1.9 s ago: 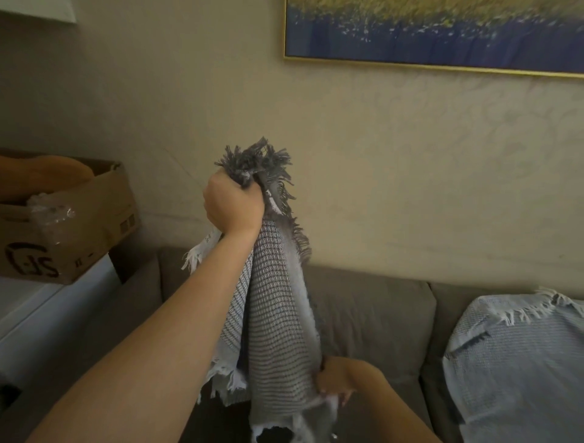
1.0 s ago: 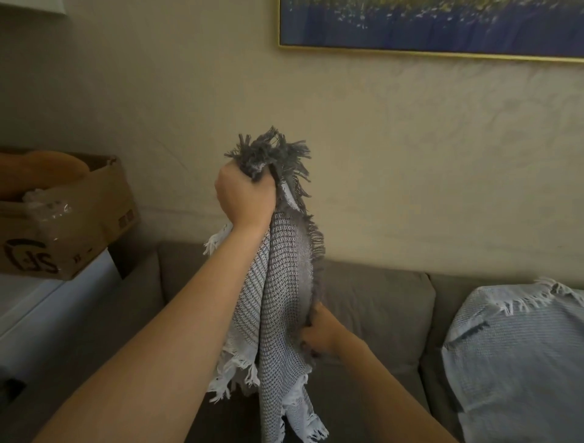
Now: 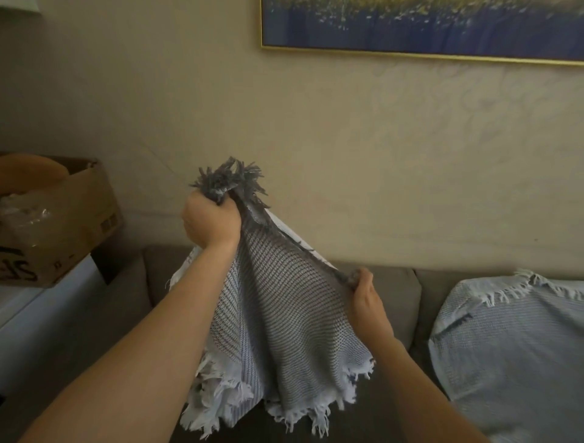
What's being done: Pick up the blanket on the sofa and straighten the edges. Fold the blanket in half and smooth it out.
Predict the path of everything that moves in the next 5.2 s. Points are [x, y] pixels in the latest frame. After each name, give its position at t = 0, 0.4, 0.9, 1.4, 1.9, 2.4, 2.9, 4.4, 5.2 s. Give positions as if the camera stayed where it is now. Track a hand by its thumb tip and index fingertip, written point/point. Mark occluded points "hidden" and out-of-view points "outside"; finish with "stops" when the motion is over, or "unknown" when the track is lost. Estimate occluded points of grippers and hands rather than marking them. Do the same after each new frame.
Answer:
grey fringed woven blanket: [278, 315] [283, 318] [286, 317] [280, 320] [285, 330] [284, 349] [289, 347] [291, 368] [281, 389]
left hand: [219, 195]/[222, 197] [218, 198]/[217, 200] [214, 200]/[211, 196] [200, 193]/[190, 188] [205, 200]/[196, 195] [238, 254]/[234, 254] [253, 269]/[258, 261] [233, 289]/[222, 298] [268, 309]/[268, 313]
right hand: [355, 296]/[351, 282] [356, 302]/[350, 304] [350, 287]/[367, 306] [360, 321]/[363, 326] [375, 309]/[379, 307] [355, 275]/[350, 262] [375, 252]/[379, 241] [342, 305]/[345, 309] [272, 315]/[279, 323]

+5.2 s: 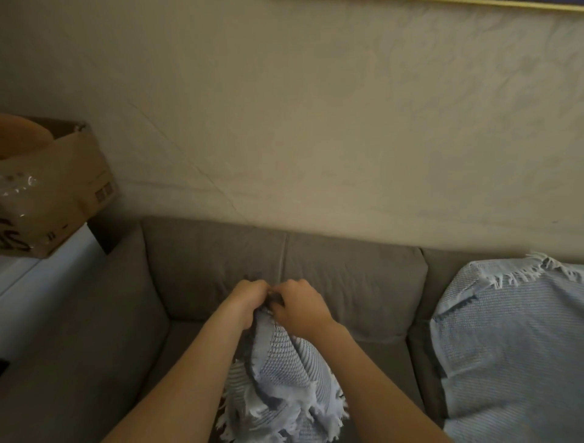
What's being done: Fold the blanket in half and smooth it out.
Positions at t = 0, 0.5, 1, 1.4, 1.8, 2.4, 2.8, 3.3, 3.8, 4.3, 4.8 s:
grey fringed woven blanket: [281, 375] [279, 327] [269, 320] [261, 332] [259, 316] [269, 342] [281, 364] [287, 367] [279, 363] [289, 368] [299, 369]
left hand: [269, 291]/[269, 295] [229, 231]/[220, 235] [227, 232]/[216, 234] [243, 230]/[237, 237] [195, 224]/[183, 229] [210, 272]/[174, 269] [276, 285]/[286, 289] [304, 301]/[303, 306] [285, 292]/[280, 296] [297, 287]/[289, 303] [304, 291]/[298, 291]
right hand: [273, 299]/[280, 307] [319, 271]/[326, 280] [319, 291]/[318, 288] [276, 289]/[286, 290] [318, 262]/[334, 271] [283, 266]/[307, 278] [269, 290]/[284, 293] [286, 291]/[304, 295] [310, 294]/[323, 303] [304, 290]/[321, 295] [322, 290]/[329, 290]

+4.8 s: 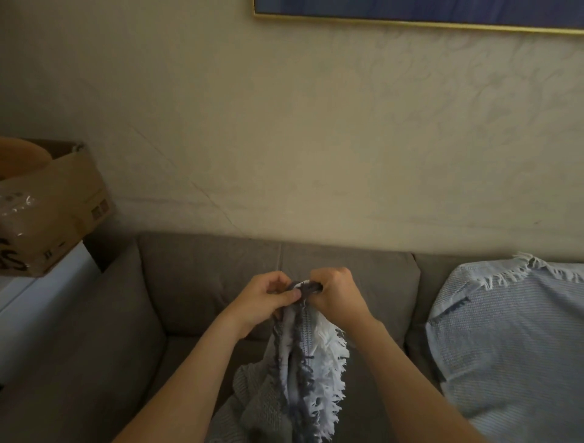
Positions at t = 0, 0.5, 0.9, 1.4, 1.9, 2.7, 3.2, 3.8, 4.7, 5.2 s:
grey fringed woven blanket: [297, 370] [294, 371] [292, 371] [294, 372] [289, 379] [288, 374] [288, 380] [293, 372] [294, 379] [287, 335]
left hand: [299, 295]/[293, 295] [291, 279]/[295, 283] [293, 304]/[289, 302] [280, 294]/[291, 303] [280, 297]/[292, 294] [285, 299]/[289, 292] [275, 309]/[286, 307] [288, 301]/[300, 303] [289, 319]/[282, 300] [245, 299]/[247, 302]
right hand: [316, 293]/[323, 291] [313, 294]/[314, 295] [324, 301]/[319, 297] [323, 296]/[322, 295] [300, 310]/[301, 318] [287, 309]/[282, 302] [291, 311]/[284, 308] [294, 302]/[294, 296] [290, 296]/[304, 300] [323, 226]/[319, 224]

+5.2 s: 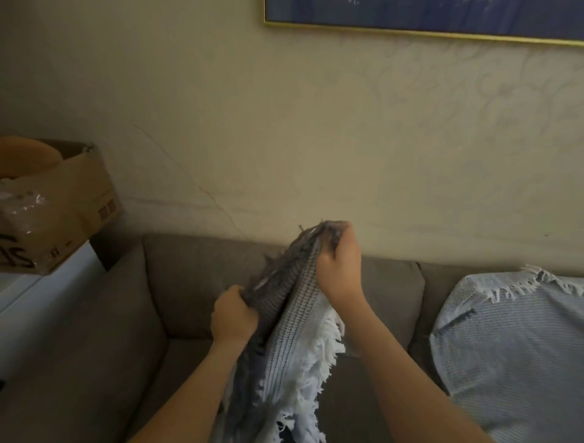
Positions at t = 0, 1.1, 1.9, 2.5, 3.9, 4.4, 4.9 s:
grey fringed woven blanket: [287, 343] [259, 291] [263, 310] [283, 320] [264, 292] [276, 296] [268, 333]
left hand: [247, 304]/[249, 307] [200, 192]/[205, 190] [236, 210]/[245, 209] [223, 247]/[222, 239] [179, 194]/[172, 179] [173, 207]/[168, 191] [233, 233]/[247, 226]
right hand: [327, 234]/[323, 231] [319, 205]/[338, 205] [334, 250]/[340, 255] [328, 220]/[331, 237] [364, 242]/[355, 226] [349, 249]/[350, 241] [301, 304]/[304, 293]

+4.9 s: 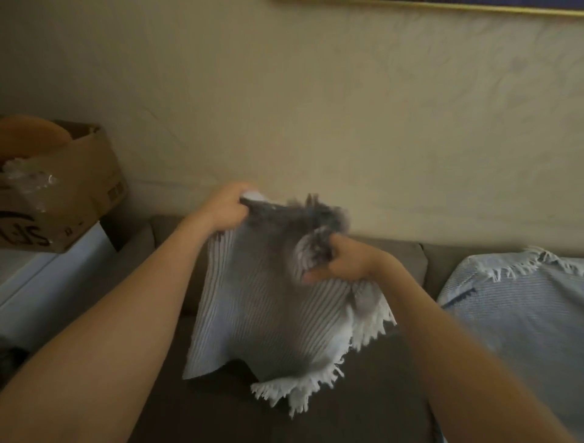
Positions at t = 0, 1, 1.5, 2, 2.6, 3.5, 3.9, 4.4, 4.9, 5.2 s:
grey fringed woven blanket: [278, 301] [263, 273] [247, 301] [267, 297] [277, 308] [271, 299] [276, 309] [274, 340] [273, 336] [262, 324]
left hand: [244, 208]/[257, 201] [191, 188]/[184, 166] [162, 185]/[151, 166] [180, 200]/[164, 187] [231, 234]/[222, 233] [220, 226]/[220, 240] [243, 258]/[264, 263] [274, 276]/[287, 244] [258, 262]/[276, 239] [248, 243]/[282, 224]
right hand: [310, 274]/[313, 265] [300, 246]/[311, 251] [261, 256]/[260, 248] [349, 239]/[347, 243] [324, 258]/[321, 264] [332, 228]/[316, 239] [321, 237]/[313, 248] [281, 265]/[290, 279] [282, 266]/[281, 272] [266, 263]/[266, 260]

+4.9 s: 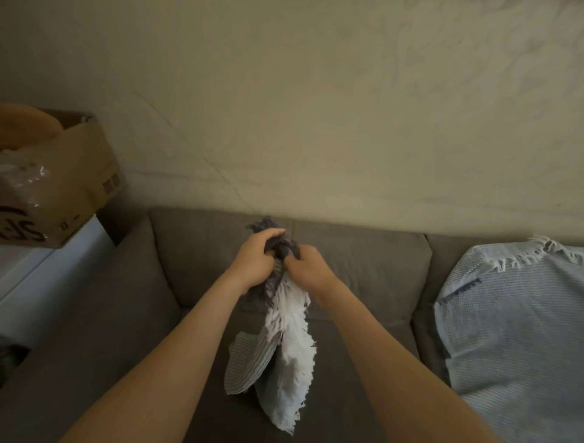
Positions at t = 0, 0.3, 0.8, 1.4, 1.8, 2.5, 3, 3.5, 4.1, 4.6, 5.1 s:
grey fringed woven blanket: [281, 333] [271, 322] [282, 302] [313, 272] [290, 248] [299, 242] [322, 293] [317, 258] [320, 306] [286, 313] [285, 280]
left hand: [264, 257]/[282, 232] [254, 237]/[289, 217] [265, 216]/[289, 200] [297, 136]/[293, 131] [264, 127]/[259, 108] [261, 130]/[249, 109] [284, 218]/[274, 228] [287, 233]/[278, 235] [305, 231]/[303, 237] [286, 226]/[286, 224] [249, 216]/[246, 219]
right hand: [289, 261]/[289, 267] [273, 258]/[273, 255] [289, 217]/[284, 212] [309, 179]/[334, 141] [327, 273]/[334, 277] [329, 265]/[327, 260] [315, 208]/[319, 219] [347, 204]/[335, 209] [369, 232]/[385, 226] [284, 256]/[311, 219] [352, 284]/[344, 271]

